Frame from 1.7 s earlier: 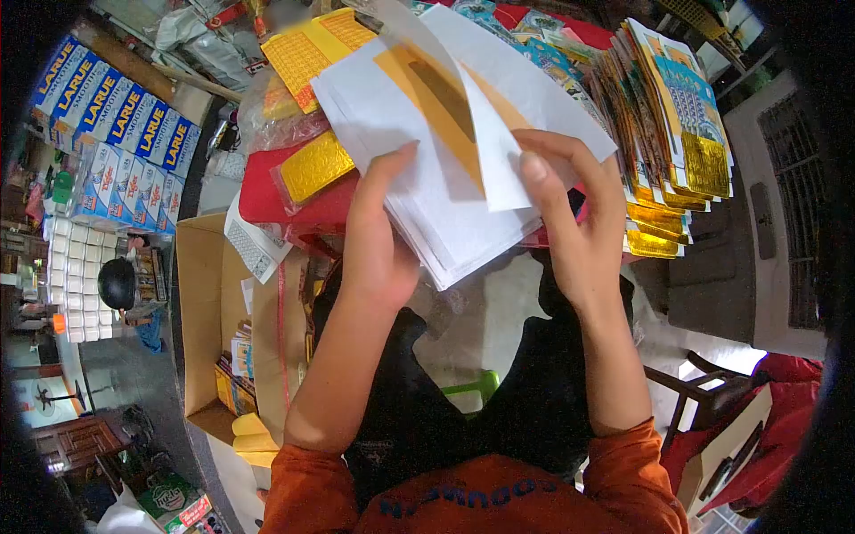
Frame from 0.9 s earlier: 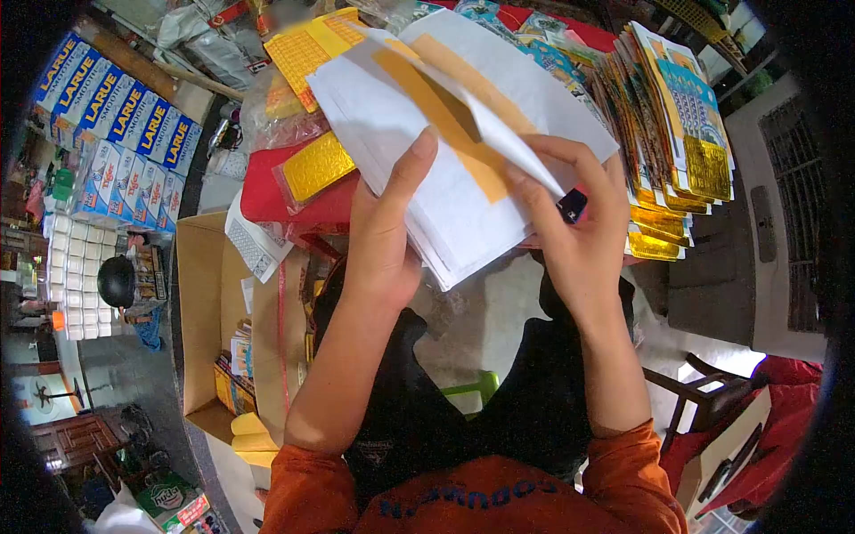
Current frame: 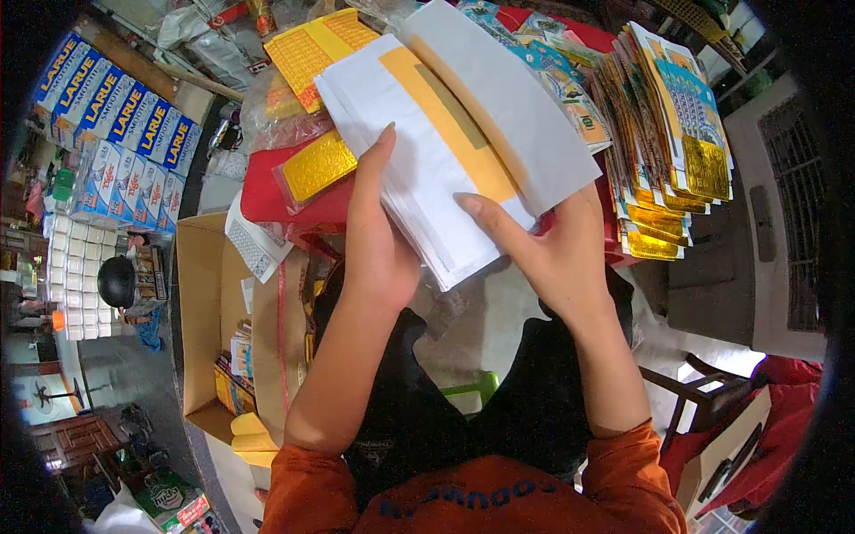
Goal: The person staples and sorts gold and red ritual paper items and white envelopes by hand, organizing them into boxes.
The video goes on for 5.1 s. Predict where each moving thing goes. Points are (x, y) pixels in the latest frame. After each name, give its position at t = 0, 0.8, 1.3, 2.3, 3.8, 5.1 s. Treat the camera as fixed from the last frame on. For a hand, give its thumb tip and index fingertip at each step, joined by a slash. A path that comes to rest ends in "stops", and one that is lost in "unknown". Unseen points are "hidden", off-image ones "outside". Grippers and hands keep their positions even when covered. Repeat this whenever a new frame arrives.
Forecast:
thick stack of folded white joss paper: (417, 154) (408, 152) (419, 147) (427, 161) (255, 183) (266, 221)
loose white joss sheets with orange-gold square: (505, 107) (484, 102) (517, 98) (506, 87) (676, 172) (434, 195)
left hand: (384, 134)/(408, 122) (395, 136)/(415, 120) (406, 142)/(413, 127) (368, 135)/(411, 115) (214, 179)/(232, 162) (217, 211)/(250, 191)
right hand: (477, 208)/(504, 156) (486, 219)/(487, 145) (533, 176)/(539, 137) (564, 165)/(591, 120) (751, 179)/(776, 153) (579, 192)/(594, 148)

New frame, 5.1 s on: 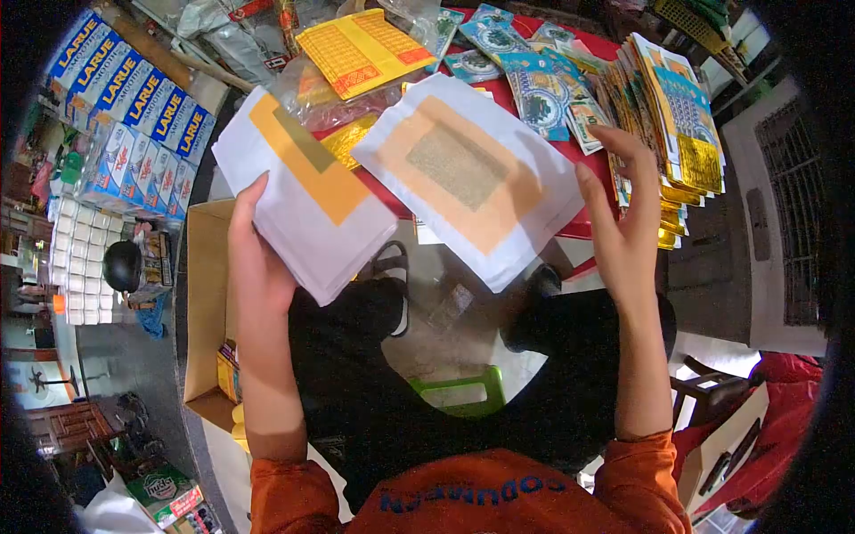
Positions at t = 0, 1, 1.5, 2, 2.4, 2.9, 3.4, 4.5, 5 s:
thick stack of folded white joss paper: (302, 191) (471, 143) (492, 154) (470, 153) (449, 150) (446, 152) (445, 155) (437, 145) (432, 146)
loose white joss sheets with orange-gold square: (461, 174) (515, 267) stops
left hand: (258, 175)/(287, 163) (459, 118)/(485, 118) (428, 118)/(464, 120) (433, 137)/(449, 131) (399, 125)/(430, 109) (406, 128)/(439, 112) (392, 154)/(431, 133) (380, 156)/(416, 133) (386, 163)/(427, 142)
right hand: (586, 172)/(599, 136) (538, 192)/(520, 146) (542, 190)/(540, 139) (564, 167)/(606, 104) (555, 159)/(525, 166) (559, 165)/(549, 133) (563, 234)/(601, 103) (549, 170)/(524, 155) (552, 272)/(511, 190)

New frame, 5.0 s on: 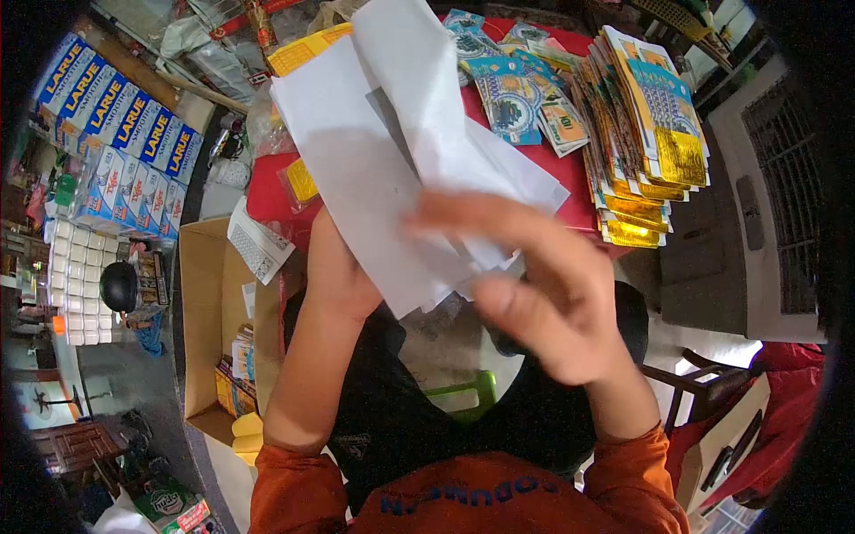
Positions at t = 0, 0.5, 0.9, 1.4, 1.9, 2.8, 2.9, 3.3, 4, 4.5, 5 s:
thick stack of folded white joss paper: (387, 167) (405, 166) (390, 165) (382, 168) (382, 165) (381, 169) (382, 170) (408, 172) (419, 209) (411, 200) (411, 196)
left hand: (343, 187)/(382, 163) (346, 174)/(380, 152) (341, 174)/(374, 153) (328, 179)/(364, 156) (331, 179)/(368, 155) (311, 188)/(357, 162) (313, 189)/(359, 162) (343, 182)/(377, 162) (338, 181)/(379, 157) (364, 175)/(397, 160) (368, 178)/(399, 165)
right hand: (486, 297)/(443, 215) (577, 165)/(584, 106) (518, 186)/(503, 170) (511, 181)/(474, 187) (511, 187)/(484, 174) (515, 177)/(470, 174) (515, 181)/(471, 176) (533, 171)/(517, 163) (564, 185)/(539, 96) (484, 250)/(450, 145) (529, 202)/(513, 156)

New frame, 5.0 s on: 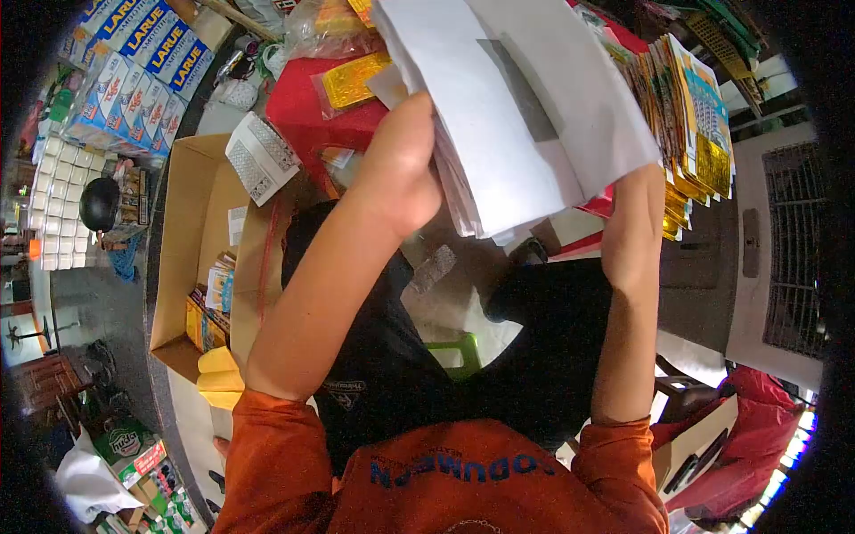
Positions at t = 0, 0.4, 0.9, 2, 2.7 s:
thick stack of folded white joss paper: (488, 113) (483, 126) (532, 151) (536, 148) (481, 108)
left hand: (444, 84)/(473, 84) (442, 80)/(481, 82) (491, 119)/(515, 130) (507, 120)/(518, 127) (410, 75)/(451, 74)
right hand: (615, 147)/(597, 106) (616, 138)/(568, 89) (628, 115)/(590, 73) (595, 142)/(581, 68) (584, 127)/(540, 120)

